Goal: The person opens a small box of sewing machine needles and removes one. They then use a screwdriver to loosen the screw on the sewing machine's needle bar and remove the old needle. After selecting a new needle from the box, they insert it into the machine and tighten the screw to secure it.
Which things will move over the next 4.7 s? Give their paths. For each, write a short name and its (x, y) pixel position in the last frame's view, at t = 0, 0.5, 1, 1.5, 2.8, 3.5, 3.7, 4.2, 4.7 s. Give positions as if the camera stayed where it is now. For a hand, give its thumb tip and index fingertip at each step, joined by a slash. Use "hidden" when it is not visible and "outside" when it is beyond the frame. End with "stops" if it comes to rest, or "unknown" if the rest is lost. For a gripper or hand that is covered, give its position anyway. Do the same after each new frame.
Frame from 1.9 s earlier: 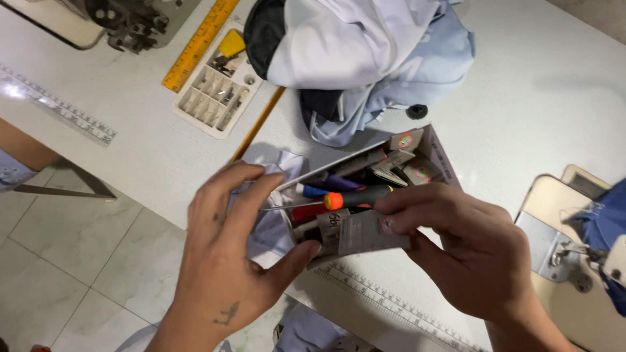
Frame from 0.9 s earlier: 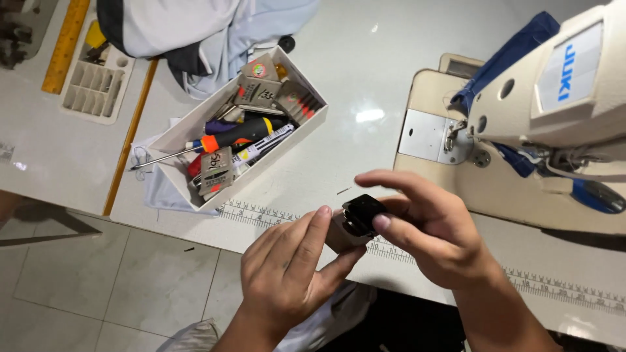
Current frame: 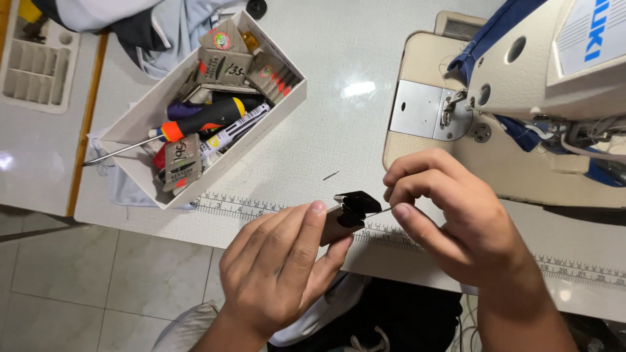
small grey needle packet: (344, 217) (305, 206) (301, 196) stops
silver sewing machine needle: (378, 212) (407, 245) (406, 270) (402, 283) hidden hidden hidden hidden hidden
left hand: (349, 236)/(322, 206) (313, 210)/(290, 183) (385, 273)/(372, 242) (384, 278)/(385, 279) (453, 116)/(450, 113) (450, 116)/(451, 116) (450, 113)/(439, 122) (453, 115)/(439, 124) (444, 109)/(416, 122)
right hand: (398, 204)/(394, 205) (430, 238)/(427, 232) (431, 271)/(429, 260) (426, 293)/(421, 277) (470, 126)/(473, 117) (455, 108)/(461, 102) (453, 108)/(461, 108) (456, 111)/(458, 114) (451, 101)/(467, 105)

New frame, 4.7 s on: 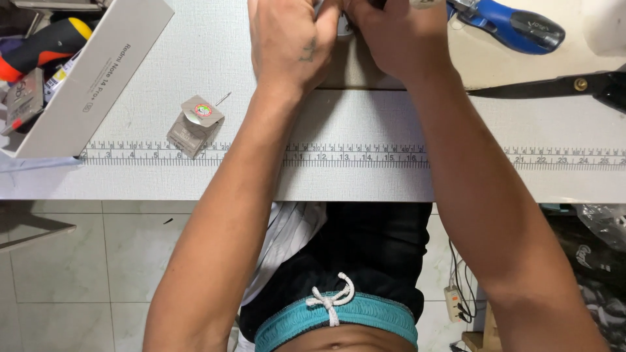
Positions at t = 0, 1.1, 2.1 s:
left hand: outside/(311, 21) (338, 2)/(319, 12) outside/(339, 2)

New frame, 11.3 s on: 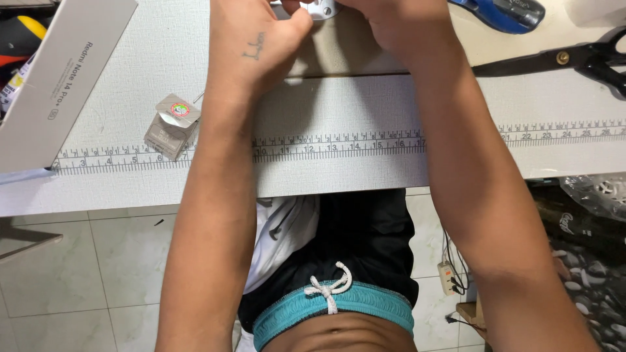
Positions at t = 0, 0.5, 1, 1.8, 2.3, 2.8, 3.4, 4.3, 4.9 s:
silver sewing machine needle: hidden hidden hidden hidden hidden (273, 72) (276, 54) (280, 64) (275, 68)
short dark needle piece: (199, 98) (199, 98) (199, 98) (199, 98) (222, 86) (251, 72) (260, 58) (268, 67) (272, 72)
left hand: (306, 11)/(294, 11) (301, 14)/(298, 15) (319, 9)/(319, 6) (185, 124)/(154, 95) (180, 84)/(188, 84) (241, 86)/(239, 71) (264, 65)/(264, 51) (272, 72)/(261, 62) (282, 82)/(267, 65)

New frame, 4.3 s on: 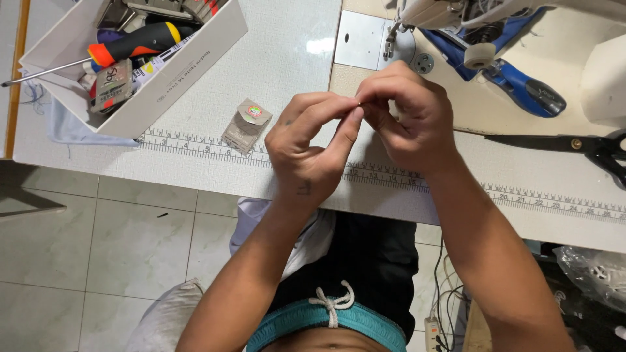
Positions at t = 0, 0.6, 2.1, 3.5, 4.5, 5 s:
small grey needle packet: (246, 126) (246, 126) (272, 165) (299, 211) (309, 202) (273, 150)
short dark needle piece: (356, 106) (356, 109) (284, 81) stops
left hand: (356, 109)/(354, 101) (359, 118)/(355, 103) (257, 151)/(260, 137) (285, 232)/(278, 220) (283, 218)/(277, 201) (260, 158)/(259, 140)
right hand: (358, 102)/(359, 101) (361, 102)/(360, 101) (310, 159)/(312, 147) (330, 227)/(335, 219) (321, 210)/(322, 208) (288, 159)/(282, 153)

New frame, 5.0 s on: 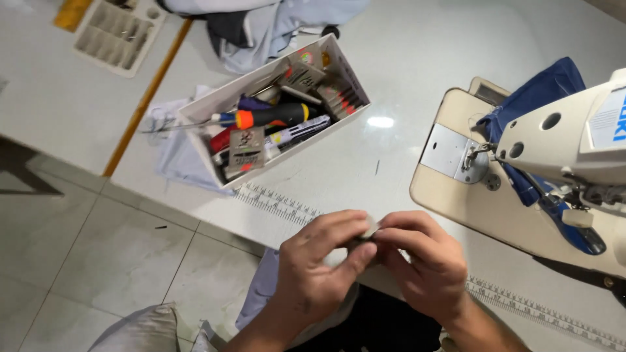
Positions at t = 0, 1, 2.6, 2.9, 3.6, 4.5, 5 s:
small grey needle packet: (366, 233) hidden (323, 194) stops
white cardboard box of tools: (276, 112) (276, 112) (276, 112) (276, 112) (290, 108) (360, 184) (326, 154)
black and orange screwdriver: (259, 117) (259, 117) (259, 117) (259, 117) (260, 93) hidden hidden
left hand: (365, 244)/(367, 227) (357, 203)/(352, 189) (247, 130)/(258, 106) (232, 158)/(261, 126) (224, 117)/(249, 92) unknown
right hand: (379, 245)/(375, 239) (388, 203)/(384, 182) (396, 204)/(387, 190) (405, 205)/(397, 191) (361, 177)/(352, 150) (450, 216)/(452, 193) (389, 127)/(354, 126)

